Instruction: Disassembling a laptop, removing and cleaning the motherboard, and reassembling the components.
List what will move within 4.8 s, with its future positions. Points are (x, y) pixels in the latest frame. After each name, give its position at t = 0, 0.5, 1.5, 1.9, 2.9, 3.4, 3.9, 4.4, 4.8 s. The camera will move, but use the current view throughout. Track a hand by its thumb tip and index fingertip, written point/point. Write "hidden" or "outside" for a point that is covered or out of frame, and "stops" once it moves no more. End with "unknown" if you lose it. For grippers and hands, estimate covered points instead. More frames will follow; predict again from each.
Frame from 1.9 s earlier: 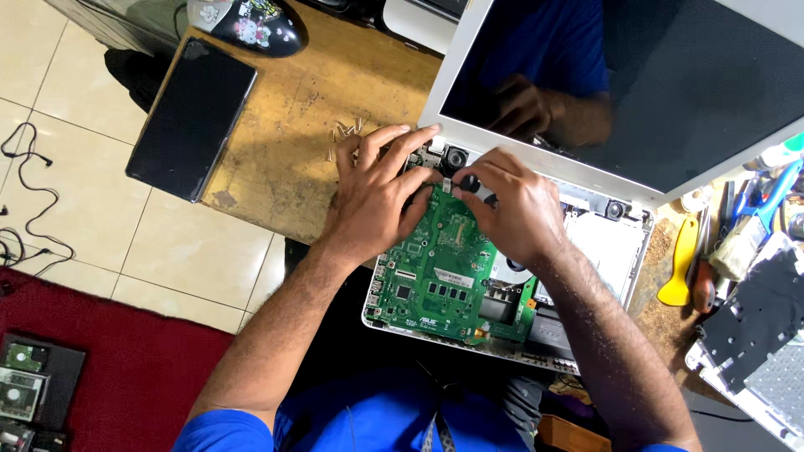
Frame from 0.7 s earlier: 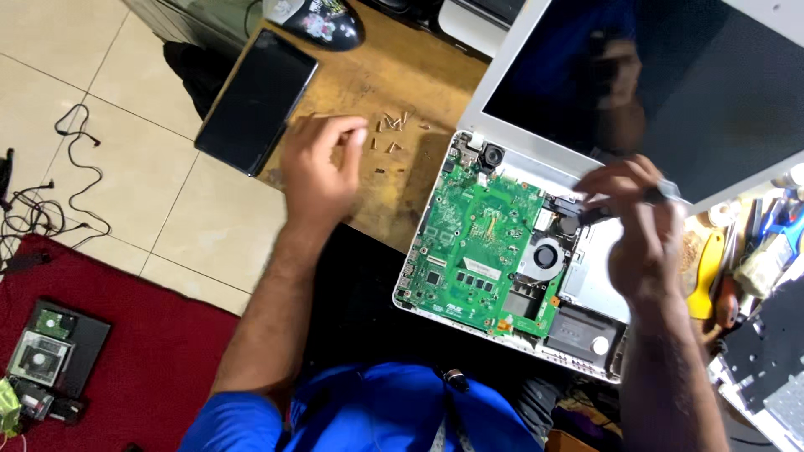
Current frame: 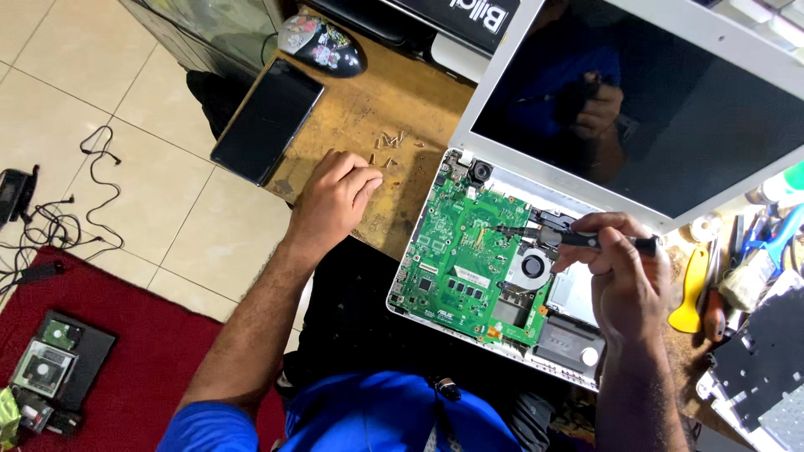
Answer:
gray and black precision screwdriver: (578, 239) (559, 241) (537, 250) (527, 221) (618, 252) (625, 269) (614, 265) (616, 256) (606, 262)
tiny metal screw: hidden hidden (460, 239) (458, 225) (563, 246) hidden hidden hidden hidden
left hand: (379, 181)/(377, 180) (399, 183)/(402, 190) (458, 235)/(457, 233) (457, 225)/(450, 221) (486, 261)/(553, 224) (505, 280)/(577, 250) (511, 281)/(579, 246) (607, 264)/(620, 243) (577, 260)/(608, 249)
right hand: (604, 234)/(580, 231) (566, 246)/(562, 236) (533, 246)/(536, 244) (508, 229)/(530, 210) (617, 246)/(634, 241) (619, 261)/(636, 257) (605, 259)/(620, 256) (607, 252)/(615, 239) (603, 250)/(617, 253)

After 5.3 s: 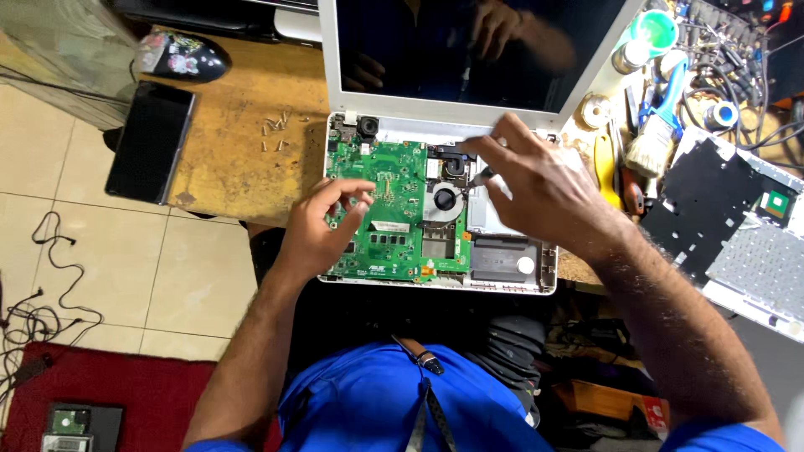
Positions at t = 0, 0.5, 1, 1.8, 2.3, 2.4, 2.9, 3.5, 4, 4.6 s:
gray and black precision screwdriver: (481, 178) (486, 181) (486, 183) (483, 188) (476, 201) (476, 203) (441, 216) (432, 216) (430, 220) (424, 225)
left hand: (367, 205)/(373, 186) (272, 179)/(272, 165) (276, 164)/(279, 166) (424, 222)/(422, 218) (419, 224)/(418, 219) (415, 223)/(419, 224) (405, 232)/(422, 224) (434, 228)/(430, 206) (443, 223)/(437, 204) (450, 233)/(435, 197)
right hand: (483, 178)/(477, 161) (491, 172)/(484, 152) (480, 171)/(489, 158) (469, 196)/(501, 162) (466, 206)/(502, 187) (465, 207)/(503, 190) (442, 216)/(452, 210) (416, 233)/(430, 209) (419, 220)/(413, 189) (422, 220)/(426, 200)

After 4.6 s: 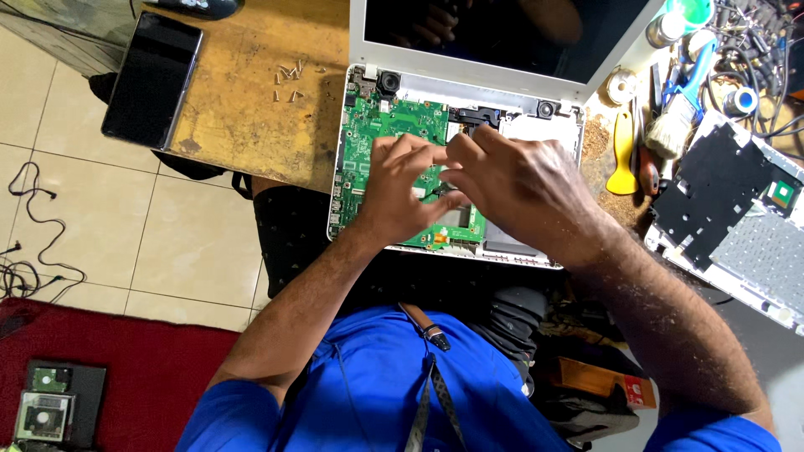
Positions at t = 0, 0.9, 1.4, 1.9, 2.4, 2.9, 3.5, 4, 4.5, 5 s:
gray and black precision screwdriver: (448, 183) (453, 181) (456, 179) (469, 161) (543, 149) (528, 167) (472, 244) (458, 246) stops
tiny metal screw: hidden hidden hidden (426, 192) (462, 162) (458, 184) hidden hidden hidden hidden
left hand: (468, 198)/(454, 160) (347, 135)/(348, 131) (317, 117)/(315, 115) (419, 183)/(410, 190) (461, 167)/(458, 164) (451, 188)/(452, 184) (418, 237)/(441, 229) (415, 233)/(437, 229) (412, 235)/(434, 232) (452, 250)/(450, 236)
right hand: (446, 179)/(454, 157) (444, 181)/(463, 167) (452, 192)/(444, 161) (454, 180)/(465, 138) (538, 153)/(586, 133) (519, 172)/(561, 148) (459, 246)/(465, 226) (448, 254)/(452, 243) (451, 255)/(448, 252) (439, 263)/(444, 211)

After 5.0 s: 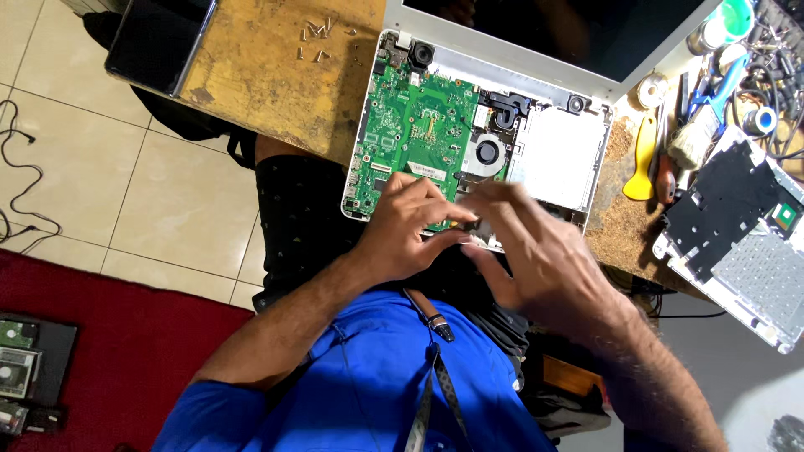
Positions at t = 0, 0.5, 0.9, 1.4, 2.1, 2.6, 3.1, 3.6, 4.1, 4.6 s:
gray and black precision screwdriver: (479, 235) hidden hidden hidden (479, 213) (500, 213) (525, 166) (471, 8) outside outside
tiny metal screw: hidden hidden hidden hidden hidden hidden hidden (394, 58) (378, 23) (389, 28)
left hand: (471, 235)/(469, 221) (471, 238)/(454, 224) (471, 261)/(473, 210) (445, 233)/(465, 181) (440, 217)/(460, 187) (347, 61)/(351, 59) (355, 54)/(352, 58) (394, 62)/(389, 56) (376, 38)/(385, 37) (396, 64)/(395, 58)
right hand: (461, 246)/(472, 193) (463, 237)/(459, 211) (459, 233)/(473, 221) (466, 231)/(458, 221) (464, 245)/(439, 208) (481, 227)/(487, 201) (499, 173)/(535, 141) (475, 2)/outside outside (445, 7)/outside

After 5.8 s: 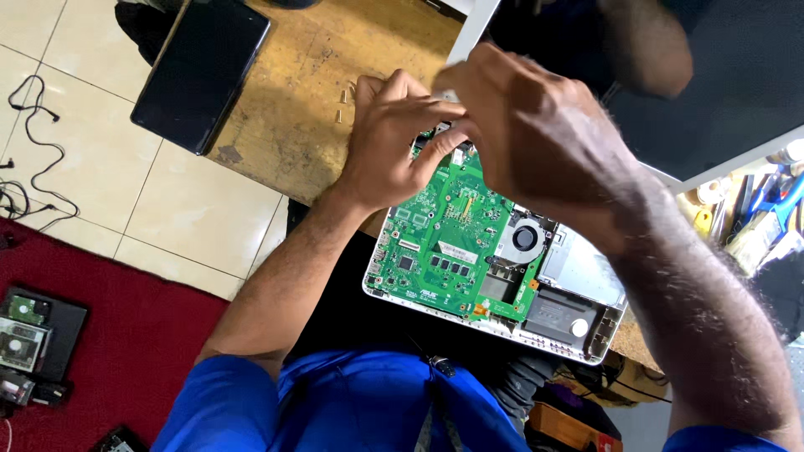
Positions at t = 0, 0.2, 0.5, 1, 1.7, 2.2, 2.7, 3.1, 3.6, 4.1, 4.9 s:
gray and black precision screwdriver: (457, 123) hidden hidden hidden (460, 123) (474, 114) (488, 105) (541, 112) (496, 116) (487, 105) (483, 112)
tiny metal screw: hidden hidden hidden hidden hidden hidden (436, 135) (450, 128) hidden hidden hidden
left hand: (471, 138)/(470, 116) (410, 105)/(420, 90) (398, 128)/(391, 118) (407, 123)/(404, 133) (427, 135)/(420, 128) (415, 134)/(404, 156) (433, 135)/(427, 131) (443, 130)/(448, 124) (434, 139)/(451, 134) (460, 135)/(461, 97) (376, 82)/(380, 78)
right hand: (455, 126)/(445, 71) (461, 122)/(452, 85) (457, 114)/(462, 83) (453, 114)/(478, 105) (461, 121)/(434, 77) (451, 119)/(453, 86) (467, 116)/(491, 75) (537, 108)/(576, 85) (493, 114)/(515, 104) (447, 127)/(490, 86) (459, 96)/(483, 85)

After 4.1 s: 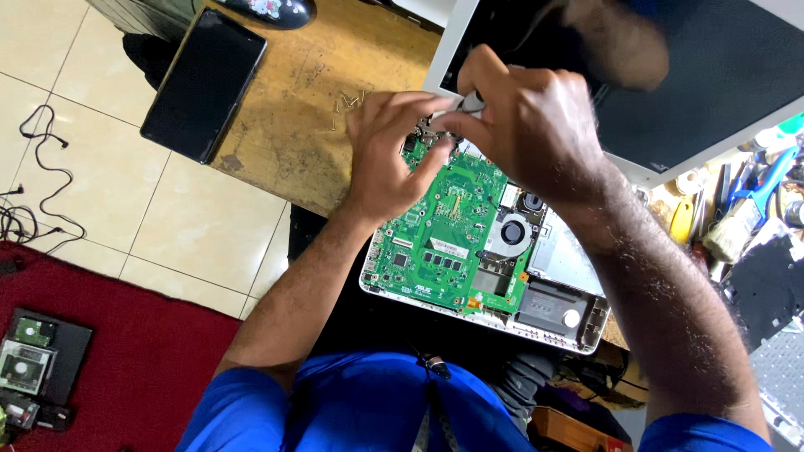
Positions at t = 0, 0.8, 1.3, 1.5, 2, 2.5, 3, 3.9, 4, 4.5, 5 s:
gray and black precision screwdriver: (469, 105) (465, 112) (462, 117) (460, 122) (493, 124) (489, 133) (453, 146) (434, 143) (432, 142) (443, 137) (494, 134)
left hand: (446, 135)/(446, 101) (367, 89)/(372, 88) (395, 106)/(390, 107) (403, 110)/(391, 118) (405, 148)/(409, 148) (400, 145)/(407, 154) (384, 148)/(411, 133) (382, 150)/(413, 145) (387, 147)/(414, 141) (412, 155)/(418, 136) (412, 165)/(411, 148)
right hand: (433, 128)/(470, 88) (442, 98)/(463, 88) (455, 114)/(442, 75) (450, 108)/(439, 82) (469, 132)/(493, 92) (476, 132)/(498, 117) (441, 145)/(463, 132) (426, 147)/(424, 136) (419, 149)/(422, 137) (424, 147)/(431, 132) (471, 132)/(502, 119)

